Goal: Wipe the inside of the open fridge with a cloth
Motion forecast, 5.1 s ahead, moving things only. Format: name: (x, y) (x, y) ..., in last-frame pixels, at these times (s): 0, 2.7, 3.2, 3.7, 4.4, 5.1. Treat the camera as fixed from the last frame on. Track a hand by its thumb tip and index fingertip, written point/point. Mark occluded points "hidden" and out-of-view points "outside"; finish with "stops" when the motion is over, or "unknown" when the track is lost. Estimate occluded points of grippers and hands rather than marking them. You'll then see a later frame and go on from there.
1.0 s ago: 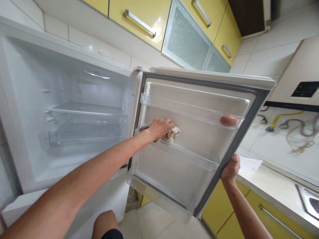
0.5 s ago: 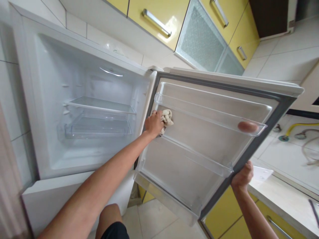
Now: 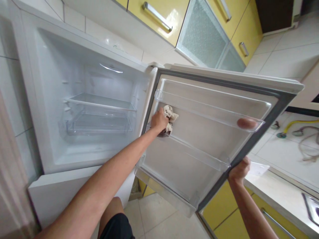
beige cloth with dark pattern: (168, 119) (122, 136) (141, 148) (157, 147) (206, 139) (205, 129)
left hand: (163, 117)/(163, 112) (118, 130)/(108, 125) (136, 152)/(125, 145) (157, 188)/(142, 150) (162, 172)/(167, 152) (166, 142)/(165, 129)

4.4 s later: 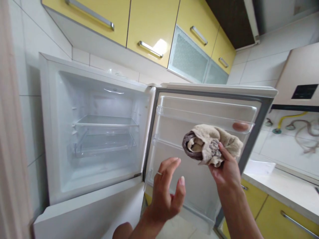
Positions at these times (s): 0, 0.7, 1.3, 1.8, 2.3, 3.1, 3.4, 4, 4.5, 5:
beige cloth with dark pattern: (210, 145) (207, 135) (146, 127) (163, 85) hidden hidden (218, 105) (173, 109) (174, 96) (215, 95)
left hand: (178, 181)/(180, 161) (173, 152)/(171, 140) (169, 151)/(171, 139) (167, 153)/(171, 140) (170, 154)/(171, 139) (168, 154)/(169, 139) stops
right hand: (216, 143)/(217, 139) (212, 131)/(215, 129) (151, 122)/(152, 121) (163, 93)/(156, 81) unknown

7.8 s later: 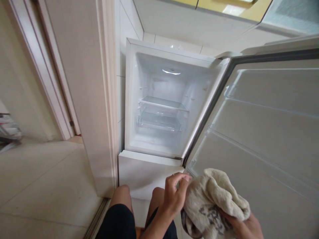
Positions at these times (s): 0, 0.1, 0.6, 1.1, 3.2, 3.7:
beige cloth with dark pattern: (212, 202) (201, 189) (159, 156) (136, 150) hidden (144, 140)
left hand: (187, 176)/(193, 180) (173, 171)/(180, 172) (161, 169)/(154, 155) (136, 148)/(132, 146) unknown
right hand: (216, 201)/(217, 194) (205, 189)/(208, 183) (157, 164)/(162, 153) (149, 165)/(149, 151) (163, 170)/(164, 162) (163, 169)/(164, 161)

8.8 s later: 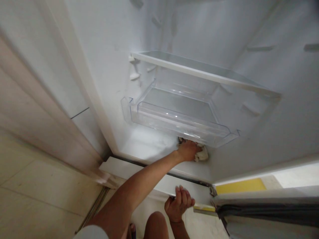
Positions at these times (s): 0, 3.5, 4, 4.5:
beige cloth with dark pattern: (196, 151) (199, 110) hidden hidden
left hand: (198, 157)/(200, 152) (183, 131)/(187, 120) unknown

